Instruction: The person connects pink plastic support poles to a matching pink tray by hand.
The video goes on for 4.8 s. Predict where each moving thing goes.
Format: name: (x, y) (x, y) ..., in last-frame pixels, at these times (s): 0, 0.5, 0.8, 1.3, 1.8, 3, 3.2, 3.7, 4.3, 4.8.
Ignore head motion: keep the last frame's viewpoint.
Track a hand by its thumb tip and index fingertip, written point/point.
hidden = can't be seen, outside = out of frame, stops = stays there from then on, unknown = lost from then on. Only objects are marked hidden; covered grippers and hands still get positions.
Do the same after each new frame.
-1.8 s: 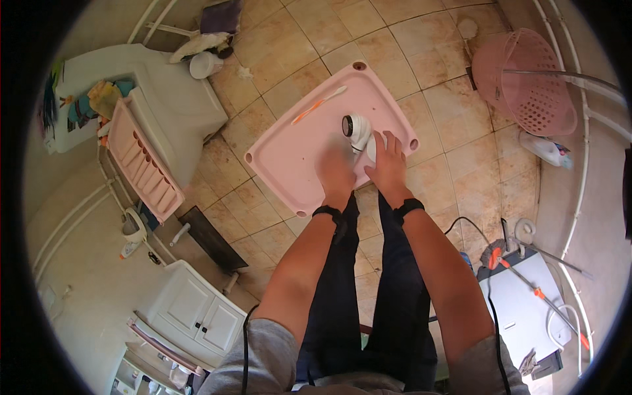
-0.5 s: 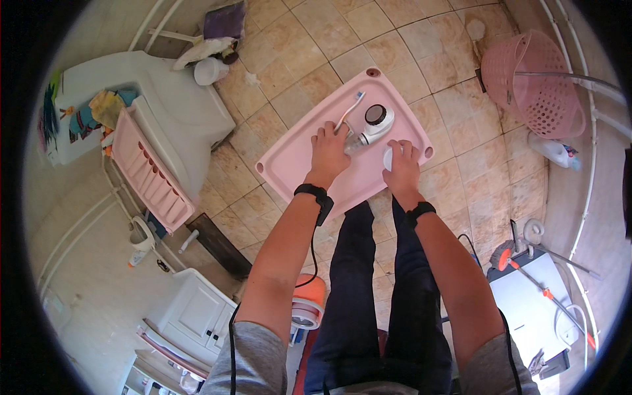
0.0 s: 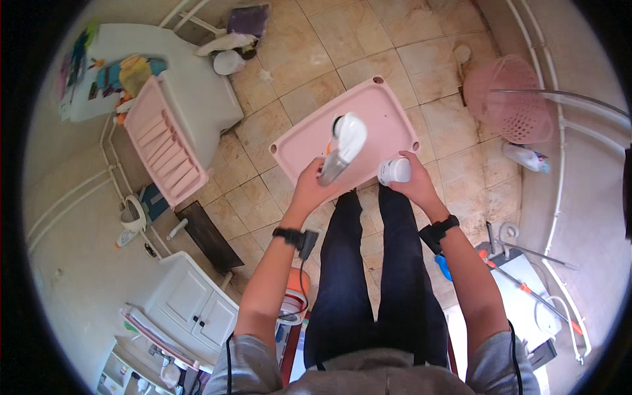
white facial brush with toothbrush and small white box: (343, 148) (223, 349) (225, 386) (196, 390) (153, 347) (144, 333) (144, 333) (144, 333) hidden hidden
small white jar: (394, 171) (349, 258) (265, 328) (191, 363) (134, 338) (134, 327) (132, 331) (132, 331) hidden hidden
left hand: (335, 185)/(328, 162) (263, 353)/(252, 339) (253, 383)/(243, 375) (206, 387)/(200, 381) (152, 341)/(154, 337) (157, 328)/(162, 331) (150, 336)/(151, 335) (123, 354)/(137, 359) unknown
right hand: (392, 184)/(400, 153) (357, 266)/(336, 228) (280, 332)/(245, 313) (196, 363)/(176, 352) (138, 336)/(128, 334) (140, 325)/(128, 325) (122, 319)/(120, 320) (89, 326)/(85, 317) unknown

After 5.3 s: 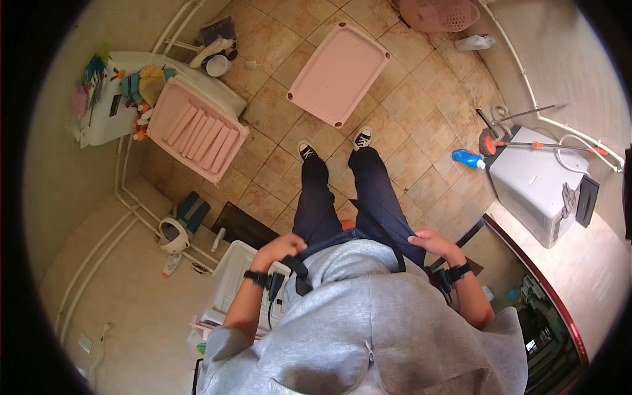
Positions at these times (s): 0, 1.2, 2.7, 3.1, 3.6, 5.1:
pink plastic tray: (339, 75) (341, 83) (312, 73) (308, 63) (327, 66) (356, 67)
pink rack base with poles: hidden hidden (274, 81) (273, 78) (299, 88) (309, 89)
left hand: (303, 243)/(295, 246) (298, 89)/(295, 80) (304, 61)/(304, 57) (299, 57)/(300, 53) (303, 58)/(302, 52) (313, 55)/(308, 55)
right hand: (405, 233)/(406, 242) (295, 85)/(292, 73) (314, 72)/(304, 55) (307, 66)/(301, 48) (308, 72)/(304, 56) (315, 63)/(324, 55)

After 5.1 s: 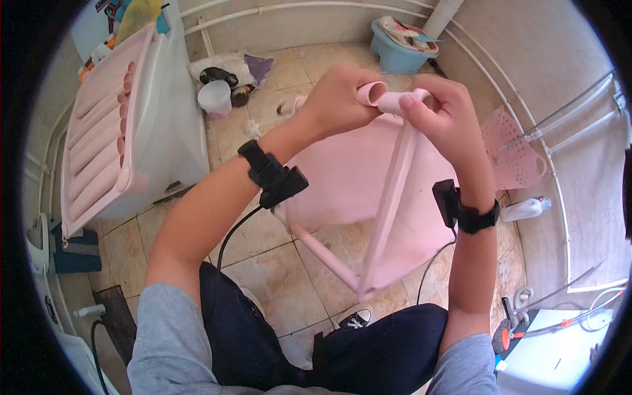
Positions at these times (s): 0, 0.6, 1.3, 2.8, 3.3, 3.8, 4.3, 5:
pink plastic tray: (415, 197) (367, 153) (359, 162) (368, 185) (384, 161) (370, 170) (364, 179) (368, 191)
pink rack base with poles: (331, 183) hidden hidden hidden (346, 213) (367, 220) (387, 227) (376, 233)
left hand: (383, 105)/(372, 100) (301, 109)/(301, 104) (307, 222)/(306, 196) (271, 210)/(276, 189) (273, 147)/(277, 139) (274, 154)/(273, 141) (345, 265)/(369, 263) (357, 273)/(373, 274)
right hand: (398, 99)/(417, 105) (354, 246)/(312, 189) (301, 213)/(287, 201) (439, 246)/(446, 224) (420, 242)/(434, 226) (349, 248)/(355, 228) (326, 262)/(323, 244) (330, 278)/(330, 275)

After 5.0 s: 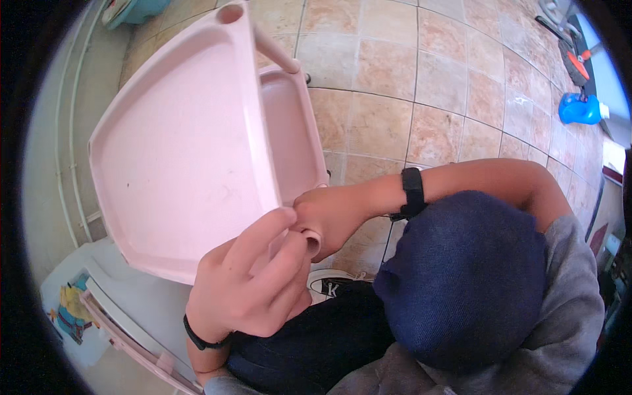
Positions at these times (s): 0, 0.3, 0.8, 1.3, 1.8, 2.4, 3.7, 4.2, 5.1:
pink plastic tray: (188, 163) (148, 173) (142, 224) (82, 254) (123, 250) (107, 240) (123, 147) (142, 118) (203, 125)
pink rack base with poles: (293, 133) (258, 147) (270, 185) (177, 78) (198, 91) (258, 35) hidden (271, 125) hidden
left hand: (285, 268)/(299, 251) (276, 299)/(273, 288) (288, 372)/(280, 349) (231, 326)/(167, 298) (256, 321)/(208, 310) (188, 321)/(166, 305) (220, 278)/(227, 288) (175, 280)/(165, 269) (135, 230)/(135, 216)
right hand: (307, 251)/(307, 240) (281, 126)/(274, 107) (227, 127)/(226, 110) (233, 216)/(218, 206) (252, 197)/(252, 193) (323, 15)/(364, 20) (332, 217)/(316, 211) outside (370, 176)/(354, 156)

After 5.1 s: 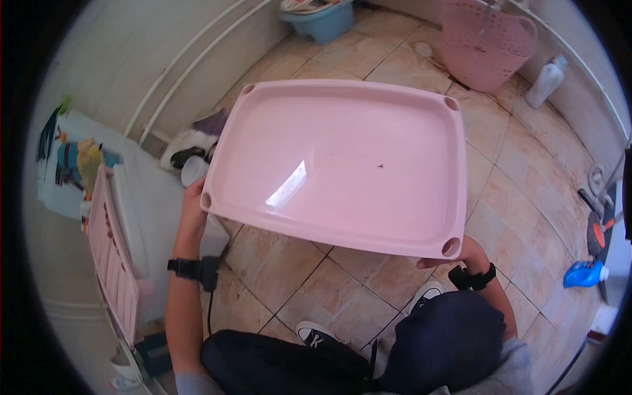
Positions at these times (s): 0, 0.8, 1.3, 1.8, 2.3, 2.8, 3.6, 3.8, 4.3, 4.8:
pink plastic tray: (341, 166) (319, 165) (345, 172) (336, 173) (313, 174) (318, 202) (243, 104) (265, 152) (198, 154) (91, 124)
pink rack base with poles: hidden (391, 205) (396, 215) (395, 217) (387, 223) (375, 232) (241, 218) (210, 213) stops
left hand: (215, 181)/(220, 172) (347, 266)/(370, 259) (357, 270)/(377, 271) (344, 286)/(360, 280) (340, 288)/(381, 278) (427, 164)/(406, 146) (466, 196)/(456, 139) (435, 308)/(444, 274) (407, 328)/(439, 295) (90, 294)/(95, 242)
right hand: (418, 264)/(416, 247) (340, 273)/(333, 251) (359, 286)/(367, 282) (386, 280)/(370, 266) (387, 154)/(385, 145) (386, 158)/(384, 153) (405, 160)/(417, 123) (447, 71)/(414, 48) (347, 123)/(317, 64) outside

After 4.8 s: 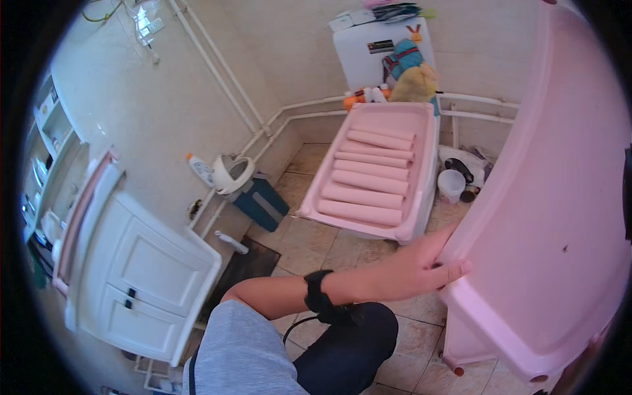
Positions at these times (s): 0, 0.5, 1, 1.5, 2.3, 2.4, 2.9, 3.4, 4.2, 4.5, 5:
pink plastic tray: (553, 217) (376, 122) (206, 4) (170, 110) (72, 125) (51, 146) (55, 201) (62, 215) (61, 195) stops
left hand: (470, 269)/(475, 229) (176, 283)/(216, 278) (86, 248)/(120, 245) (110, 253)/(131, 254) (42, 217)/(48, 220) unknown
right hand: (591, 335)/(608, 299) outside/(468, 357) unknown

